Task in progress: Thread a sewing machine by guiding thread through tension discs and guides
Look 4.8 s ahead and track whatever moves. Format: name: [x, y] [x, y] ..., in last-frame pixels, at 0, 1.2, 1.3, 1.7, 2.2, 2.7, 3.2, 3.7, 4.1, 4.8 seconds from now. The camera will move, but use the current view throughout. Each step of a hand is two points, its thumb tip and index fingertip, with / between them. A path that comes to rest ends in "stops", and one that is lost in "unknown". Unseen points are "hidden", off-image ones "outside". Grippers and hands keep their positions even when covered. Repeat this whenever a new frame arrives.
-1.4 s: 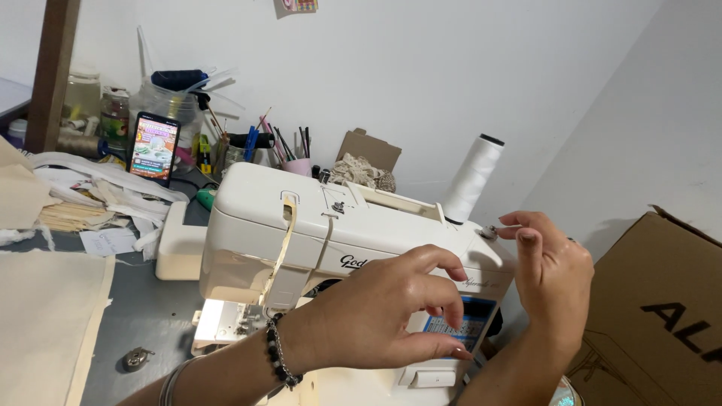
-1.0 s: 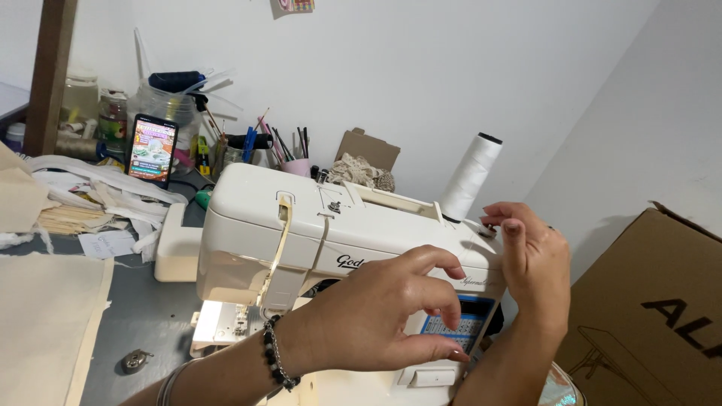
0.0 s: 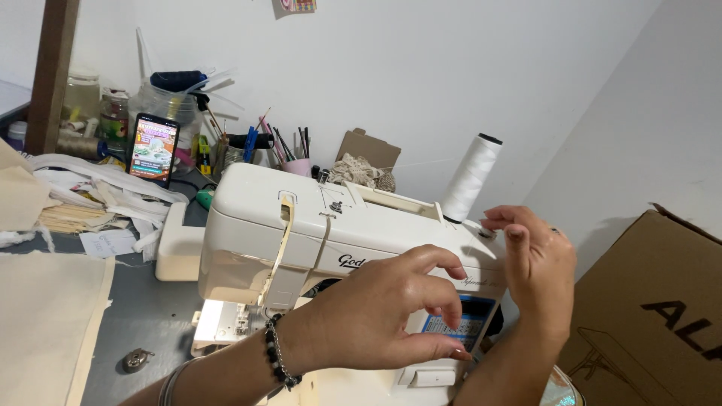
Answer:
right hand: [516, 223]/[488, 219] [516, 222]/[488, 219] [513, 217]/[488, 218] [520, 219]/[493, 222] [523, 220]/[500, 224] [531, 222]/[502, 223] [528, 221]/[503, 223] [526, 219]/[502, 224] [518, 218]/[489, 221] [525, 218]/[498, 222]

